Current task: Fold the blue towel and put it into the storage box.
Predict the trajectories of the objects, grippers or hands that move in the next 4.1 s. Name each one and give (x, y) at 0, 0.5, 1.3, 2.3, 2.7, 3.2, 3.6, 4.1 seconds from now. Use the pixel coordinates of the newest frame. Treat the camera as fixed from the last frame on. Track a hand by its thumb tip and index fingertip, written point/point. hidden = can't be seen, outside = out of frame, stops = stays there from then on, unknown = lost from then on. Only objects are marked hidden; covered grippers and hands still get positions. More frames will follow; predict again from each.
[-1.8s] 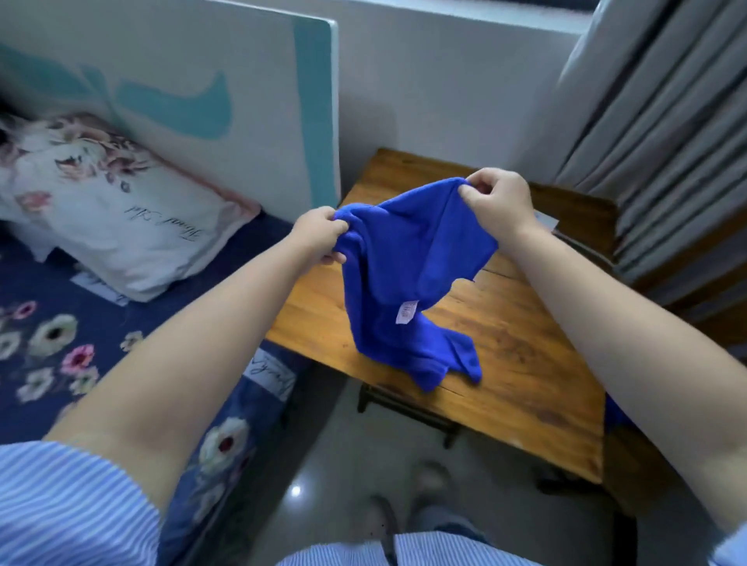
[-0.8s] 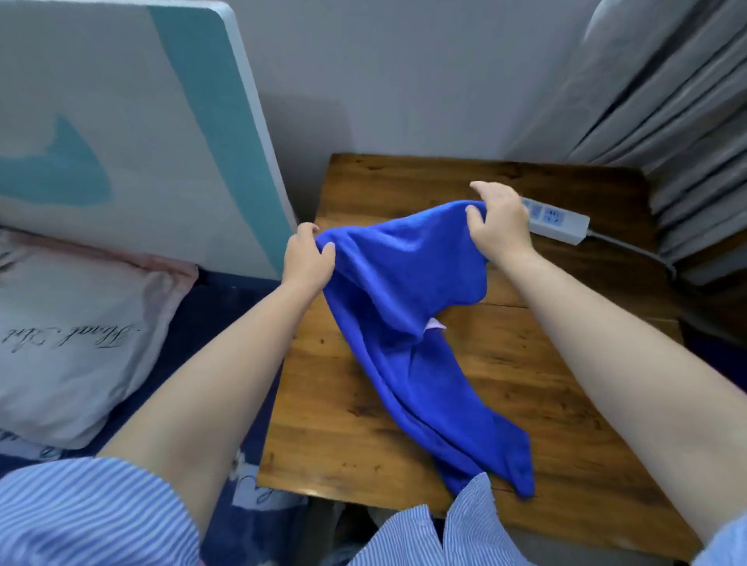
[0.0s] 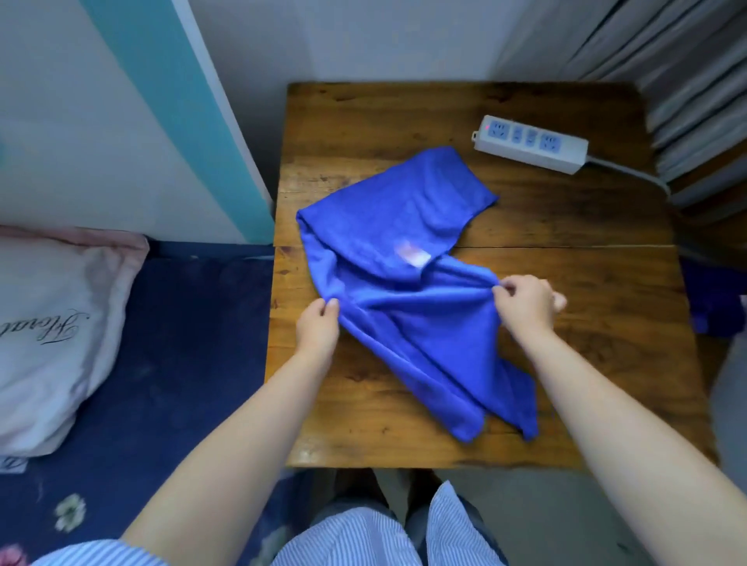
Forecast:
blue towel: (403, 286) (448, 336) (450, 333) (515, 96) (481, 191) (460, 331) (459, 346) (448, 333)
left hand: (331, 302)/(334, 318) (347, 406)/(337, 395) (375, 378)/(353, 375) outside (283, 231)/(301, 263) (340, 424)/(332, 414) (349, 398)/(332, 391) (348, 258)/(347, 264)
right hand: (503, 285)/(497, 285) (536, 396)/(537, 395) (525, 365)/(520, 369) outside (669, 210)/(644, 208) (589, 420)/(599, 429) (561, 374)/(563, 374) (510, 272)/(507, 282)

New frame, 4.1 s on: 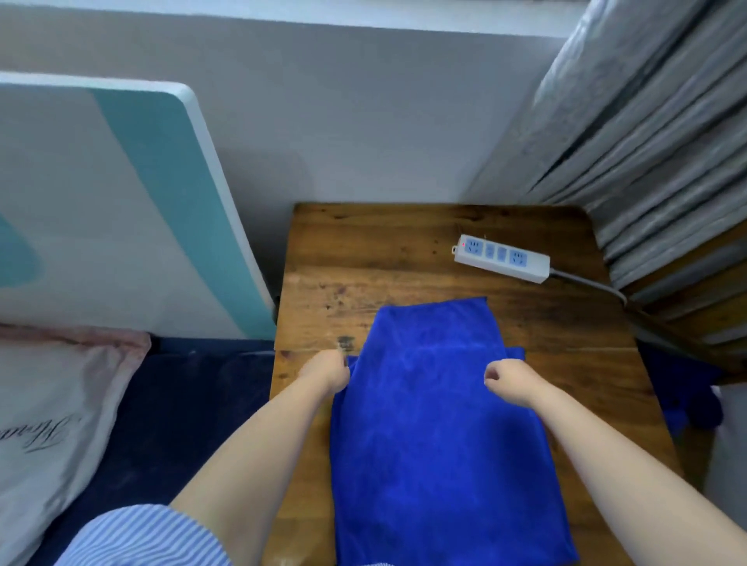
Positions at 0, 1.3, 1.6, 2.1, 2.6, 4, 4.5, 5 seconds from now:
blue towel: (438, 438) (441, 435) (450, 442) (442, 443) (441, 440) (441, 444) (441, 427) (431, 220)
left hand: (342, 366)/(341, 369) (368, 345)/(365, 349) (353, 393)/(355, 399) (353, 353)/(350, 356) (351, 351)/(349, 340) (357, 367)/(358, 365) (348, 337)/(347, 325) (298, 166)/(295, 171)
right hand: (491, 378)/(489, 386) (522, 345)/(514, 347) (568, 429)/(561, 422) (526, 367)/(522, 373) (527, 358)/(514, 362) (529, 360)/(532, 359) (532, 333)/(534, 334) (588, 168)/(565, 163)

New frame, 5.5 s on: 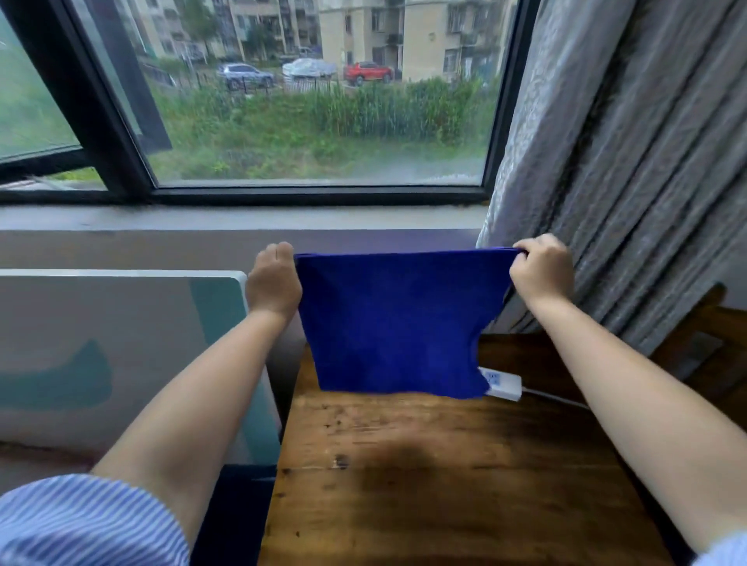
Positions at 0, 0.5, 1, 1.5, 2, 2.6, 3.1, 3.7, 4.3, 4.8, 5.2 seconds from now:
blue towel: (397, 321) (397, 358) (396, 394) (387, 472) (381, 367) outside outside outside outside outside outside
left hand: (278, 264)/(282, 261) (267, 285)/(277, 285) (272, 394)/(274, 390) (294, 372)/(296, 375) (270, 376)/(275, 376) outside outside outside outside outside outside
right hand: (527, 258)/(515, 251) (509, 275)/(496, 276) (517, 388)/(507, 391) (484, 378)/(476, 375) (508, 380)/(500, 376) outside outside outside outside outside outside

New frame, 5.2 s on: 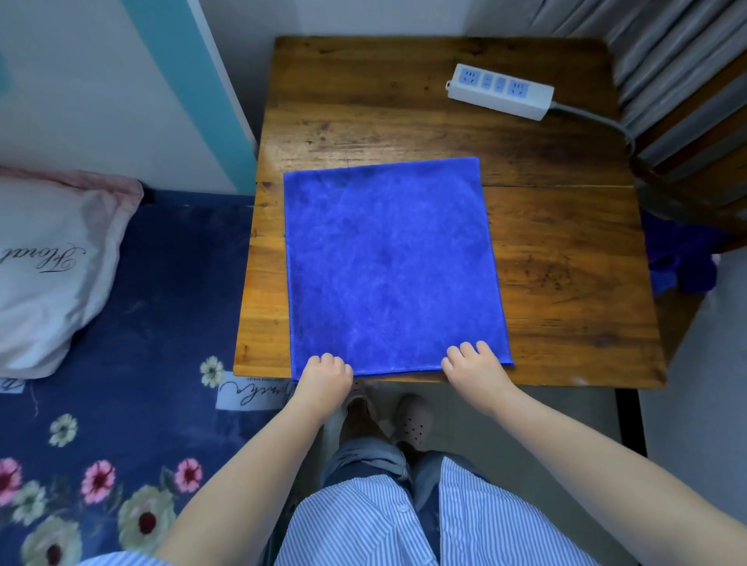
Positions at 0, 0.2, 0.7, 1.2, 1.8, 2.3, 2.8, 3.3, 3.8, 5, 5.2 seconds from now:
blue towel: (392, 266) (392, 267) (390, 269) (389, 264) (388, 247) (386, 242) (390, 221) (386, 215) (381, 210) (406, 220) (411, 218)
left hand: (325, 398)/(327, 382) (330, 377)/(338, 366) (338, 314)/(328, 303) (339, 375)/(337, 350) (318, 323)/(315, 327) (309, 286)/(306, 296) (276, 203)/(281, 202) (287, 169)/(288, 174) (304, 170)/(287, 157) (424, 167)/(423, 160) (442, 162)/(440, 156)
right hand: (490, 407)/(474, 393) (471, 390)/(459, 374) (431, 304)/(438, 297) (459, 382)/(448, 368) (479, 396)/(477, 363) (488, 295)/(486, 291) (483, 157)/(474, 163) (482, 146)/(484, 149) (460, 157)/(476, 148) (472, 237)/(488, 240) (474, 240)/(483, 240)

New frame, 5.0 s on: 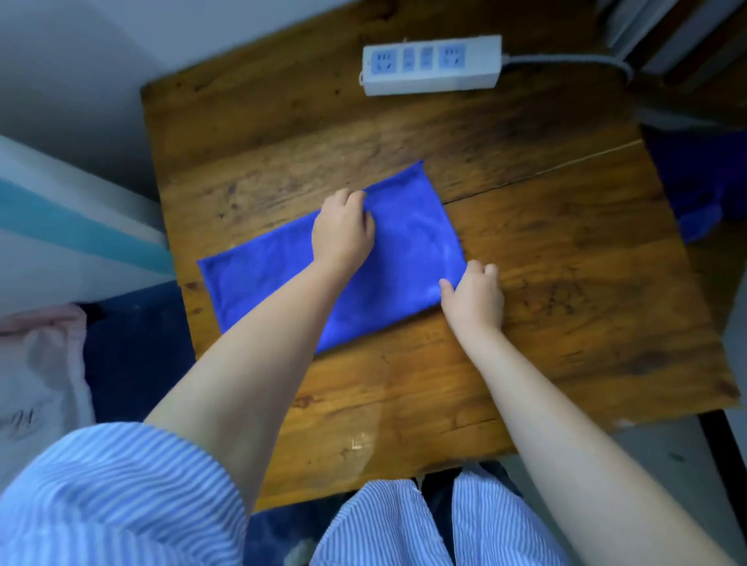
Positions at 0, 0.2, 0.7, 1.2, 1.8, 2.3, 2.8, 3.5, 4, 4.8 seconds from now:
blue towel: (362, 274) (368, 267) (392, 262) (408, 230) (382, 264) (382, 266) (383, 266) (369, 259) (340, 347) outside
left hand: (359, 211)/(357, 196) (382, 190)/(378, 177) (408, 165)/(424, 160) (354, 153)/(355, 123) (283, 271)/(300, 264) (352, 279)/(349, 247) (353, 285)/(340, 247) (402, 339)/(402, 353) (313, 413)/(302, 384) outside
right hand: (445, 276)/(468, 270) (448, 278)/(461, 270) (492, 232)/(499, 213) (501, 197)/(485, 189) (402, 346)/(398, 357) (421, 290)/(419, 259) (498, 317)/(465, 279) (468, 268)/(443, 262) (436, 321)/(405, 310) outside

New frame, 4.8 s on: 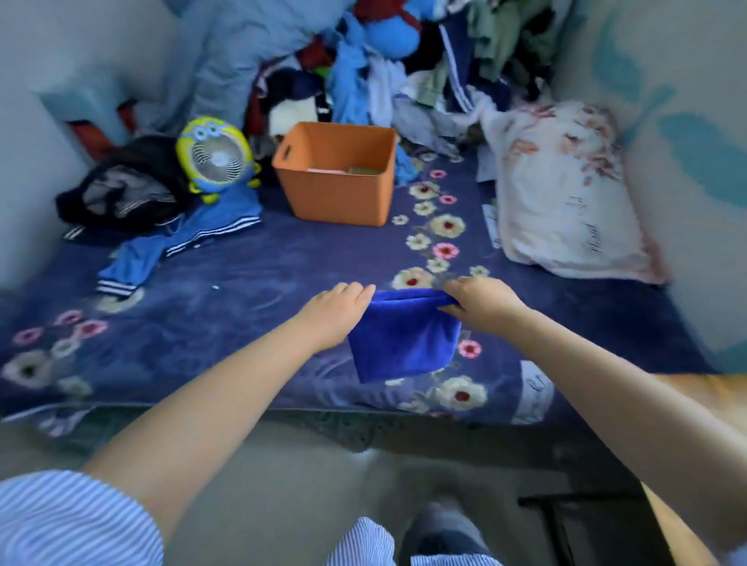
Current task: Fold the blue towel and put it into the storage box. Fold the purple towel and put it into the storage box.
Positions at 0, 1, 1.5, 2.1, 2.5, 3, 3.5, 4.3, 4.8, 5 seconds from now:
blue towel: (404, 333) (310, 134) (314, 125) (320, 192) (321, 194) (321, 193) (320, 190) (315, 162) (315, 162) hidden
left hand: (336, 308)/(369, 274) (273, 118)/(284, 121) (288, 111)/(295, 113) (295, 188)/(298, 188) (302, 180)/(300, 176) (303, 180)/(300, 173) (304, 176)/(309, 173) (327, 73)/(331, 72) (455, 119)/(464, 118) (607, 237)/(619, 234)
right hand: (436, 298)/(443, 291) (331, 118)/(334, 123) (334, 116)/(334, 119) (320, 196)/(326, 197) (328, 176)/(344, 176) (333, 175)/(340, 174) (322, 177)/(329, 171) (373, 45)/(377, 49) (515, 112)/(523, 97) (714, 260)/(725, 237)

